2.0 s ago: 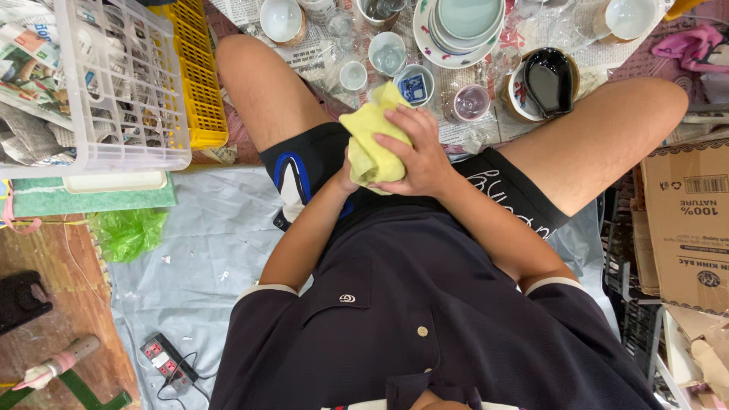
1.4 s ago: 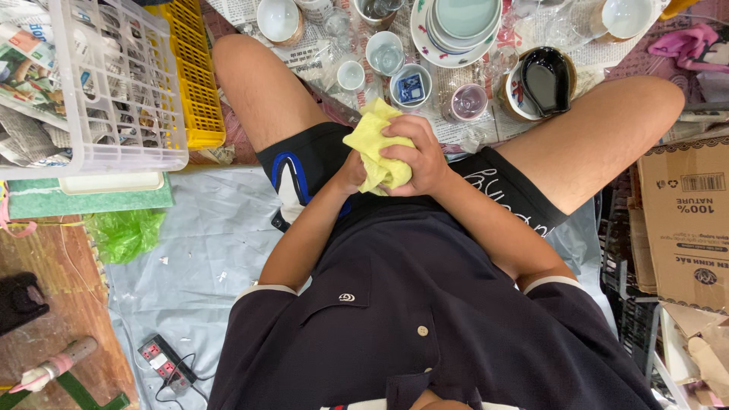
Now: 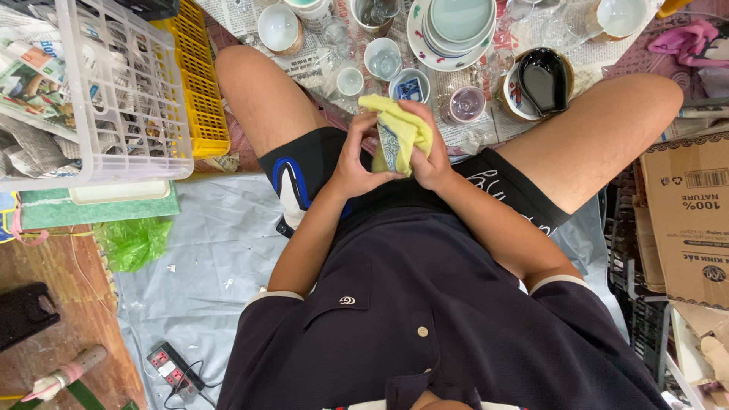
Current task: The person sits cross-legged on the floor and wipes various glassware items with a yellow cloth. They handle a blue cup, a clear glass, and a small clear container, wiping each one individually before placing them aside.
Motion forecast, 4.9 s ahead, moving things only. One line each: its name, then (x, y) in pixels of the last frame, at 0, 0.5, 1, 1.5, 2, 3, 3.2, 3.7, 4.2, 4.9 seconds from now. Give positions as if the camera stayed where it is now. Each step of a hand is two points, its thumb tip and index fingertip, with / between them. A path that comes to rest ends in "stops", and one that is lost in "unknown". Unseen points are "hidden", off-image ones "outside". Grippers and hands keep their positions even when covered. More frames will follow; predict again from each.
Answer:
yellow cloth: (404, 130) (407, 126) (410, 138) (403, 141) (393, 141) (393, 138) (399, 129) (402, 140) (404, 135) (396, 147)
left hand: (402, 174)/(378, 118) (393, 155)/(382, 126) (398, 163)/(380, 122) (397, 170)/(375, 119) (393, 175)/(382, 129) (383, 169)/(389, 134) (393, 174)/(387, 122) (398, 164)/(384, 111) (393, 156)/(387, 122) (399, 166)/(382, 126)
right hand: (408, 145)/(404, 104) (411, 131)/(400, 109) (408, 144)/(402, 107) (396, 165)/(404, 108) (387, 176)/(387, 123) (381, 172)/(383, 139) (387, 166)/(387, 135) (406, 154)/(404, 106) (413, 135)/(398, 101) (401, 161)/(402, 102)

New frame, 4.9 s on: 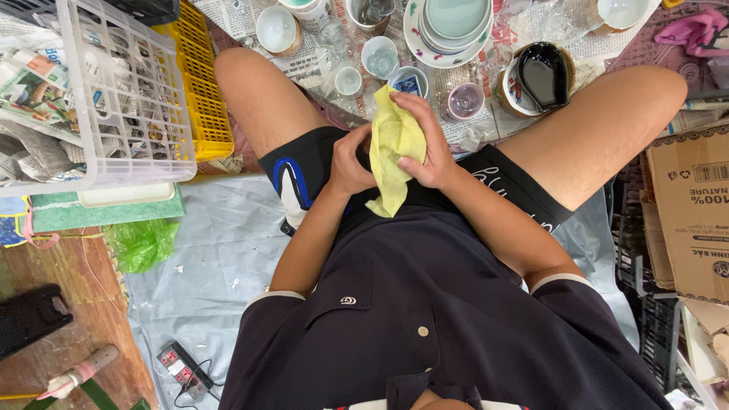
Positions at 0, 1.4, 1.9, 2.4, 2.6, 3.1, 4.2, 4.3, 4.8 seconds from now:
yellow cloth: (393, 146) (395, 140) (399, 134) (395, 145) (391, 146) (382, 160) (392, 141) stops
left hand: (398, 165)/(380, 125) (395, 174)/(383, 126) (399, 158)/(380, 116) (399, 164)/(381, 123) (397, 168)/(384, 128) (381, 159)/(386, 149) (399, 160)/(379, 109) (400, 159)/(381, 109) (396, 153)/(384, 115)
right hand: (399, 160)/(399, 101) (403, 152)/(392, 120) (409, 143)/(397, 101) (401, 153)/(397, 108) (395, 166)/(388, 124) (379, 186)/(377, 149) (398, 139)/(400, 92) (399, 136)/(400, 94) (400, 144)/(404, 91)

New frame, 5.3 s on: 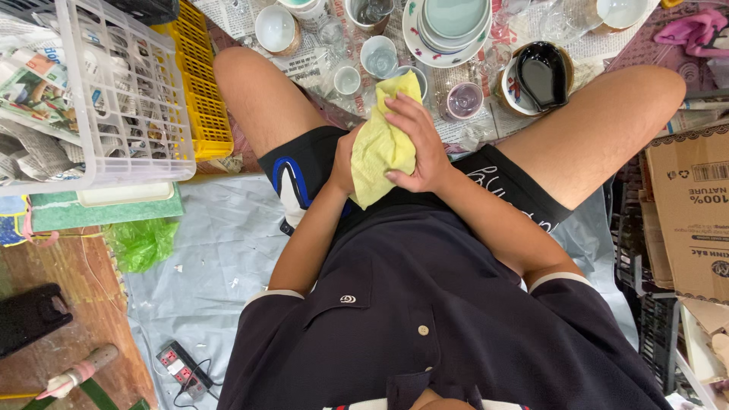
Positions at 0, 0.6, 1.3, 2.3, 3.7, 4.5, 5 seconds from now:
yellow cloth: (380, 145) (376, 152) (386, 140) (397, 139) (359, 119) (352, 129) (334, 135)
blue ceramic cup: hidden hidden hidden (379, 138) outside outside outside
left hand: (391, 158)/(386, 122) (384, 154)/(388, 136) (398, 164)/(378, 117) (402, 163)/(377, 110) outside outside outside
right hand: (385, 173)/(388, 114) (380, 192)/(376, 150) (402, 156)/(396, 108) (425, 126)/(407, 113) (404, 93)/(386, 92) (395, 110)/(381, 118) (376, 109)/(360, 110)

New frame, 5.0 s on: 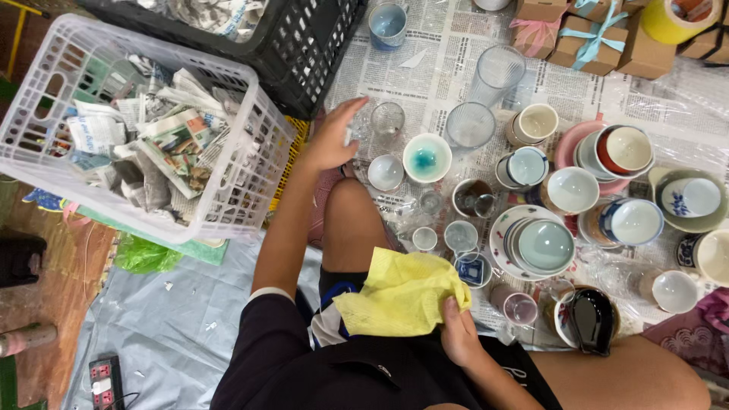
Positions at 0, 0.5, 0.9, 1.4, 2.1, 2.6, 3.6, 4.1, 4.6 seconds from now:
yellow cloth: (401, 294) (428, 307) (472, 302) (492, 336) (464, 336) (488, 329) (479, 355) (485, 351) (513, 353)
small clear stemmed glass: (349, 134) (338, 119) (429, 287) (455, 290) (452, 302) (456, 308) (453, 319) (457, 310) (464, 303)
left hand: (356, 141)/(366, 100) (346, 125)/(335, 92) (431, 301)/(443, 267) (464, 313)/(471, 290) (468, 330)/(477, 306) (468, 338)/(482, 313) (455, 347)/(449, 326) (462, 340)/(462, 320) (449, 303)/(447, 299)
right hand: (451, 299)/(433, 283) (481, 318)/(468, 293) (511, 332)/(506, 307) (508, 361)/(494, 315) (471, 333)/(467, 312) (506, 325)/(498, 317) (503, 355)/(503, 350) (511, 350)/(507, 344) (540, 365)/(535, 352)

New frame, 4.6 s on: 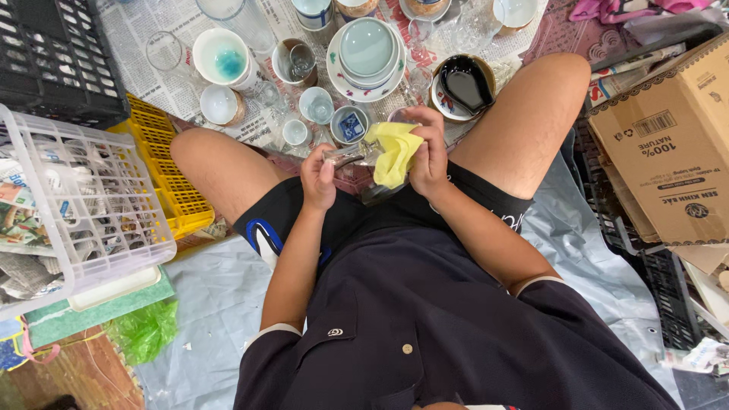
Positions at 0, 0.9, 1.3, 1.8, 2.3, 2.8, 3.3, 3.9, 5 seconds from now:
yellow cloth: (394, 150) (398, 145) (391, 156) (395, 152) (392, 160) (391, 161) (386, 162) (392, 160) (373, 168)
left hand: (329, 160)/(337, 161) (371, 177)/(364, 144) (358, 164)/(368, 159) (369, 179)/(364, 151) (353, 162)/(365, 172) (366, 179)/(363, 173) (357, 165)/(362, 171) (344, 170)/(361, 166) (340, 165)/(343, 150)
right hand: (417, 140)/(408, 134) (408, 137)/(406, 127) (399, 148)/(400, 141) (404, 143)/(402, 136) (401, 151)/(403, 145) (400, 152)/(401, 147) (396, 154)/(398, 148) (401, 153)/(403, 147) (377, 169)/(376, 148)

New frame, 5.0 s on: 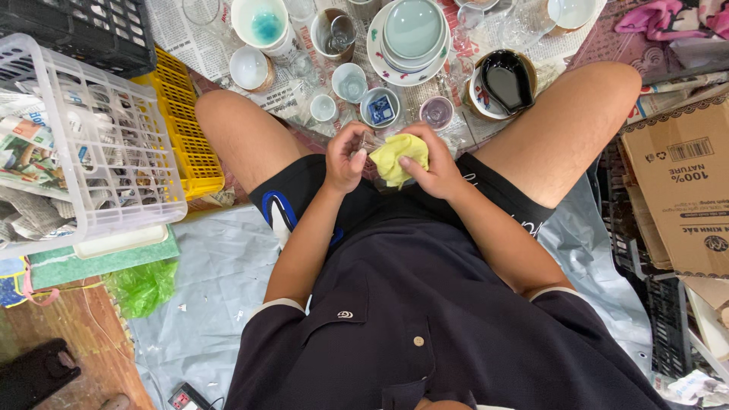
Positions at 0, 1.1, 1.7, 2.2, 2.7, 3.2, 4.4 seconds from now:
yellow cloth: (398, 157) (413, 155) (407, 164) (399, 153) (402, 161) (391, 147) (391, 152)
small clear stemmed glass: (367, 145) (382, 152) (374, 144) (363, 176) (371, 186) (384, 163) (370, 153)
left hand: (365, 150)/(369, 136) (382, 154)/(369, 158) (361, 145)/(370, 133) (354, 154)/(381, 154) (386, 179)/(395, 165) (391, 173)/(381, 151) (387, 162)/(379, 142)
right hand: (402, 159)/(403, 137) (410, 154)/(418, 142) (414, 160)/(406, 145) (406, 154)/(413, 136) (407, 190)/(395, 119) (390, 177)/(416, 133) (390, 170)/(392, 139)

